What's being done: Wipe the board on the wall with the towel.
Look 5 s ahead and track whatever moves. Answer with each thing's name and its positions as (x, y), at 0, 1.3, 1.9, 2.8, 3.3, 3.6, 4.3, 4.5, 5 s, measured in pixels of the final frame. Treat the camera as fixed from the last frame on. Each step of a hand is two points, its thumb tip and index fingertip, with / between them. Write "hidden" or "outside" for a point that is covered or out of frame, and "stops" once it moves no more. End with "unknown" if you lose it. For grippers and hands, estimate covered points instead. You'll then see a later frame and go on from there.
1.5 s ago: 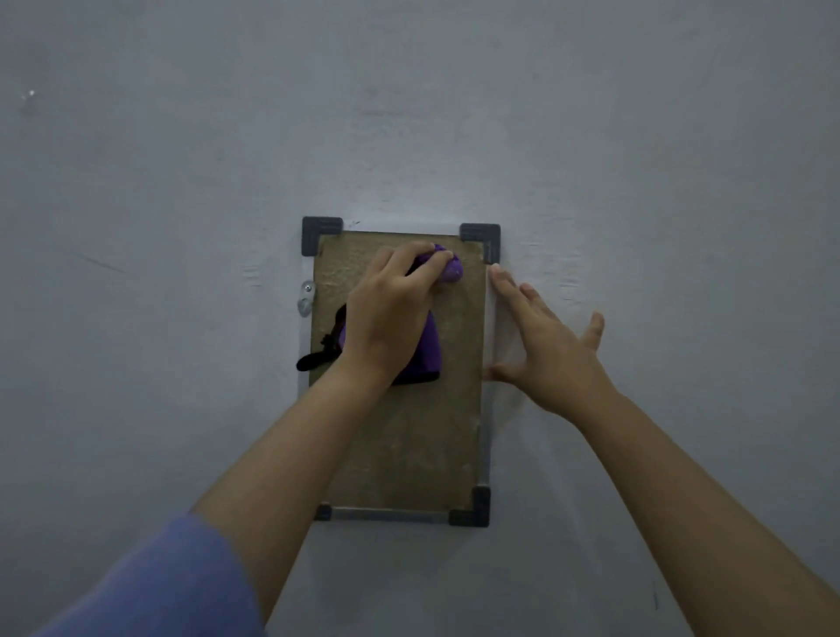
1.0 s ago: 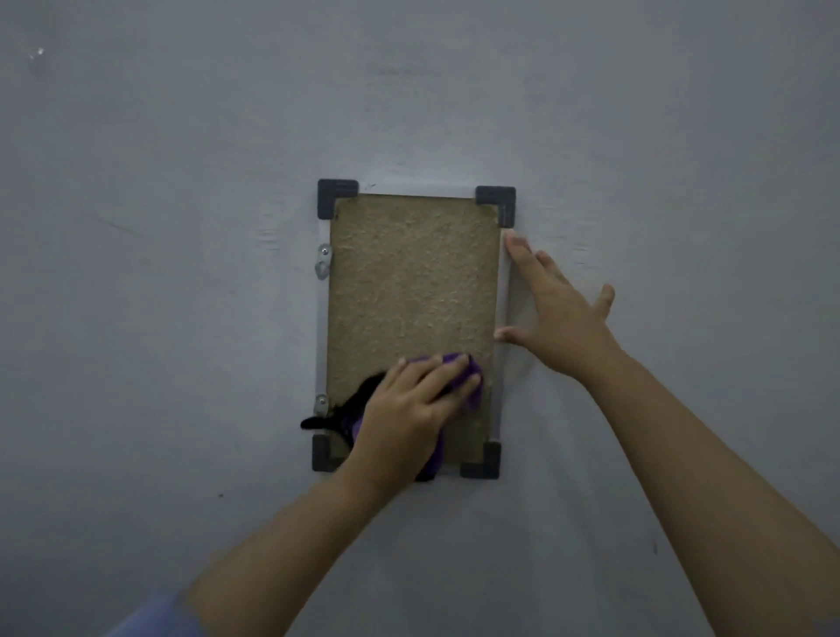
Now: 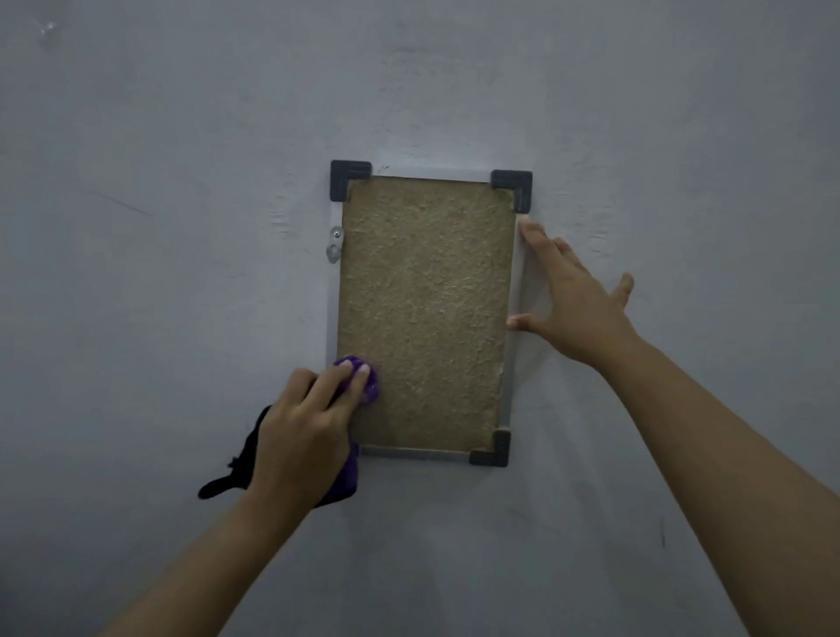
purple and black towel: (308, 440) (336, 439) (332, 429) (365, 280) (365, 265) (391, 291) (417, 252) (427, 253) (432, 346)
left hand: (334, 401)/(362, 367) (352, 406)/(379, 376) (347, 390)/(381, 360) (394, 242)/(402, 215) (399, 229)/(408, 198) (424, 252)/(446, 229) (446, 208)/(456, 171) (466, 214)/(472, 182) (466, 320)/(487, 305)
right hand: (502, 315)/(529, 210) (502, 319)/(527, 213) (490, 317)/(521, 191) (488, 316)/(522, 189) (487, 314)/(522, 187) (486, 317)/(531, 179) stops

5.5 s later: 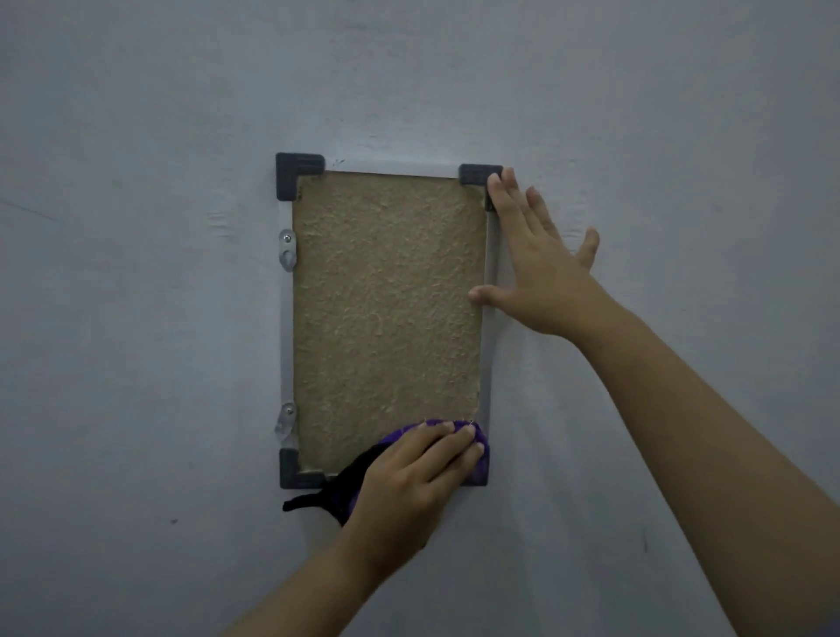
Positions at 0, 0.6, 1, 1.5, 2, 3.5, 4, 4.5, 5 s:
purple and black towel: (409, 473) (391, 426) (347, 516) (353, 464) (335, 463) (281, 469) (281, 456) (324, 495) (420, 546)
left hand: (459, 456)/(477, 445) (429, 402)/(447, 372) (388, 509)/(420, 482) (399, 453)/(429, 437) (365, 415)/(388, 399) (296, 403)/(298, 359) (290, 378)/(296, 336) (326, 402)/(347, 379) (370, 410)/(377, 389)
right hand: (465, 288)/(495, 171) (467, 289)/(497, 171) (468, 290)/(496, 172) (469, 292)/(495, 172) (469, 292)/(497, 172) (471, 289)/(499, 167) (471, 289)/(498, 183) (345, 418)/(350, 348) (437, 487)/(429, 492)

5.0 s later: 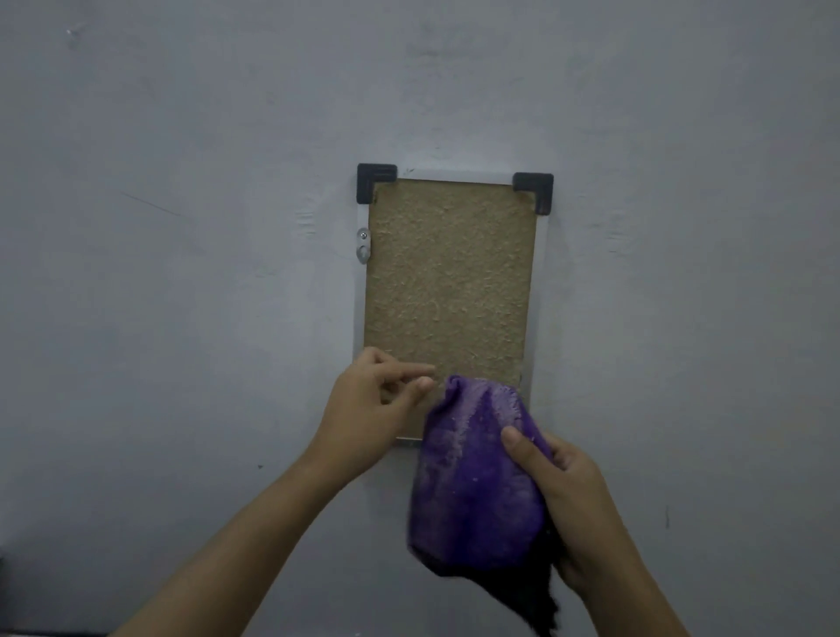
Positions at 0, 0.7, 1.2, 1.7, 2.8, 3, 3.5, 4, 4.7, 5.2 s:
purple and black towel: (478, 479) (535, 282) (521, 294) (493, 458) (472, 354) (468, 401) (441, 508) (482, 236) (433, 385) (418, 475)
left hand: (433, 378)/(439, 362) (368, 357)/(373, 213) (364, 357)/(374, 216) (366, 357)/(375, 217) (365, 364)/(376, 223) (365, 364)/(377, 224) (367, 363)/(375, 223) stops
right hand: (494, 434)/(482, 443) (472, 283)/(521, 243) (481, 295)/(494, 244) (457, 471)/(444, 425) (430, 374)/(416, 336) (426, 422)/(413, 384) (470, 431)/(439, 460) (447, 198)/(448, 187) (385, 408)/(369, 369) (375, 481)/(355, 451)

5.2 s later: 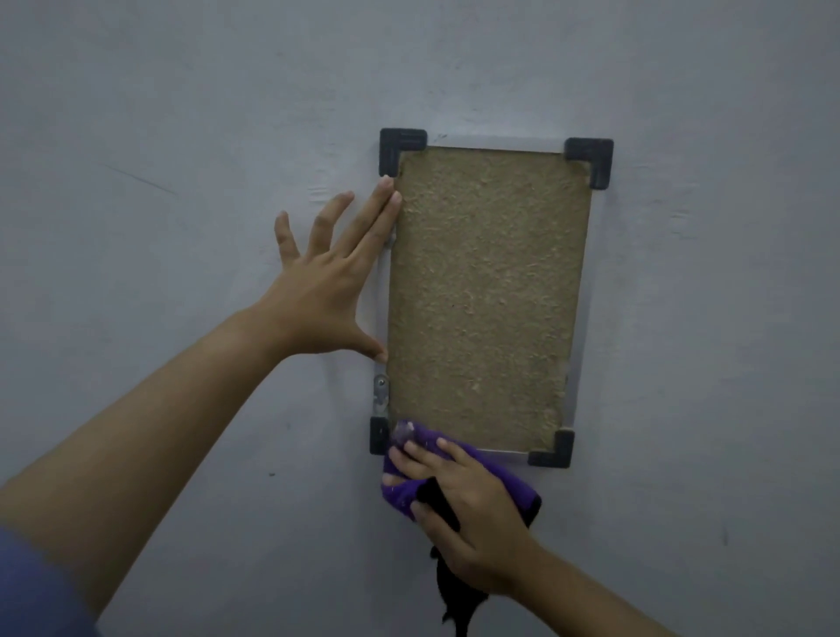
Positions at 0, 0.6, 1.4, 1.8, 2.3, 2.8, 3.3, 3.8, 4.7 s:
purple and black towel: (453, 493) (675, 252) (560, 466) (601, 501) (493, 473) (450, 505) (614, 246) (574, 410) (563, 208)
left hand: (394, 363)/(395, 196) (393, 454)/(383, 307) (386, 454)/(382, 310) (388, 454)/(383, 310) (364, 454)/(380, 312) (366, 456)/(383, 311) (379, 462)/(382, 310) (382, 460)/(384, 308) (387, 441)/(382, 297)
right hand: (405, 501)/(380, 463) (749, 177)/(659, 235) (517, 462)/(515, 418) (689, 485)/(628, 483) (455, 447)/(490, 404) (498, 482)/(451, 480) (653, 197)/(602, 254) (577, 398)/(550, 380) (566, 140)/(536, 184)

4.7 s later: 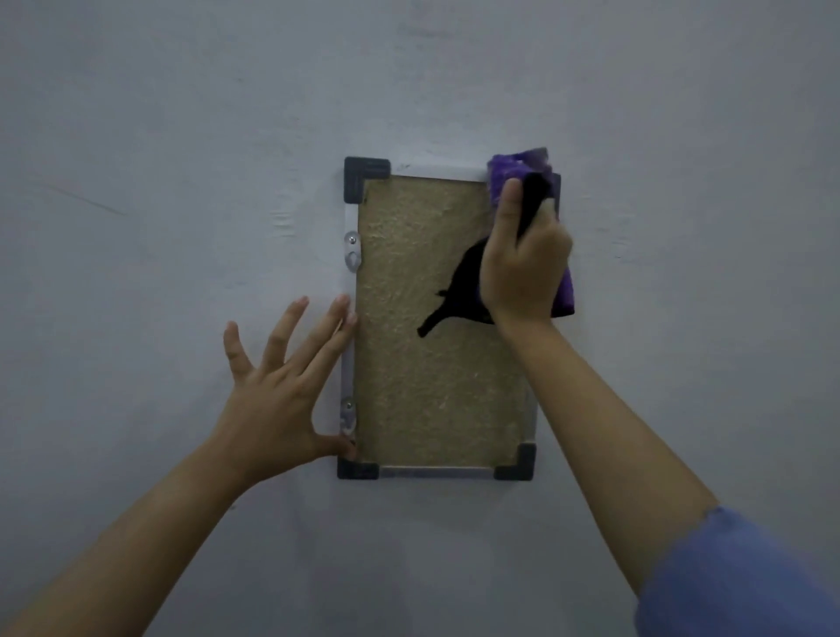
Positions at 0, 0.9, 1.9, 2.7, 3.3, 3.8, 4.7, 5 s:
purple and black towel: (518, 236) (461, 207) (412, 512) (463, 252) (441, 408) (432, 496) (538, 297) (508, 445)
left hand: (355, 465)/(347, 319) (339, 401)/(341, 287) (358, 408)/(355, 286) (363, 428)/(354, 286) (358, 431)/(355, 289) (357, 432)/(358, 288) (363, 469)/(353, 317) (368, 468)/(357, 318)
right hand: (519, 175)/(494, 214) (491, 139)/(453, 197) (369, 499)/(364, 503) (400, 269)/(392, 223) (388, 444)/(371, 392) (386, 501)/(365, 471) (489, 295)/(479, 253) (450, 455)/(445, 406)

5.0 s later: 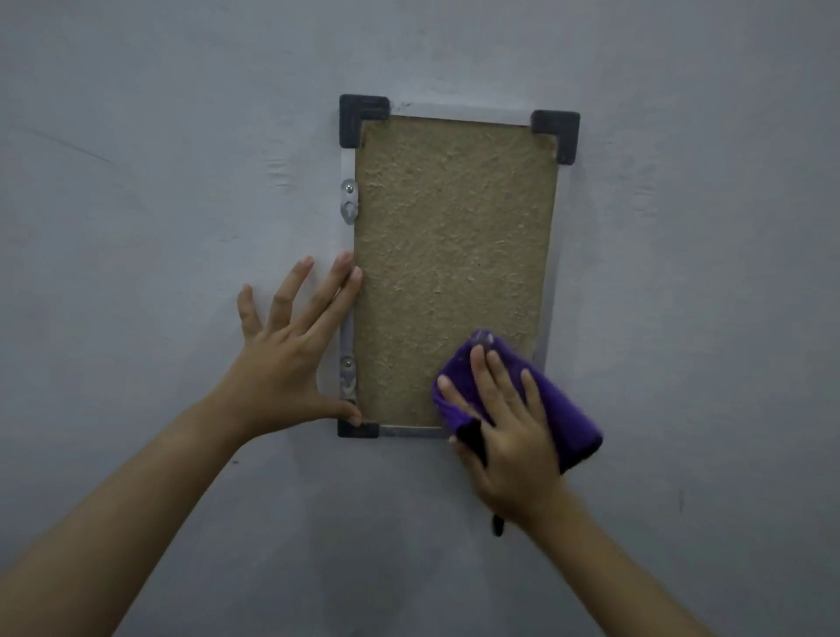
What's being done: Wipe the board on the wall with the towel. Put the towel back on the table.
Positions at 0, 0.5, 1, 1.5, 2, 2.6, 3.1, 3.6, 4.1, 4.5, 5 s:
purple and black towel: (512, 407) (433, 516) (474, 401) (484, 427) (411, 434) (547, 215) (431, 429) (579, 467) (401, 494) (105, 588) outside
left hand: (368, 427)/(356, 275) (358, 436)/(356, 276) (355, 437)/(358, 277) (354, 444)/(357, 275) (354, 438)/(357, 277) (352, 389)/(355, 233) (350, 388)/(357, 233) (353, 389)/(356, 232) (272, 500)/(341, 422) outside/(61, 520) outside
right hand: (452, 416)/(448, 367) (524, 445)/(448, 457) (435, 384)/(451, 342) (551, 398)/(503, 406) (379, 416)/(388, 375) (583, 163)/(529, 198) (376, 465)/(359, 417) (515, 482)/(506, 441) (454, 379)/(384, 403) (199, 431)/(120, 456) outside

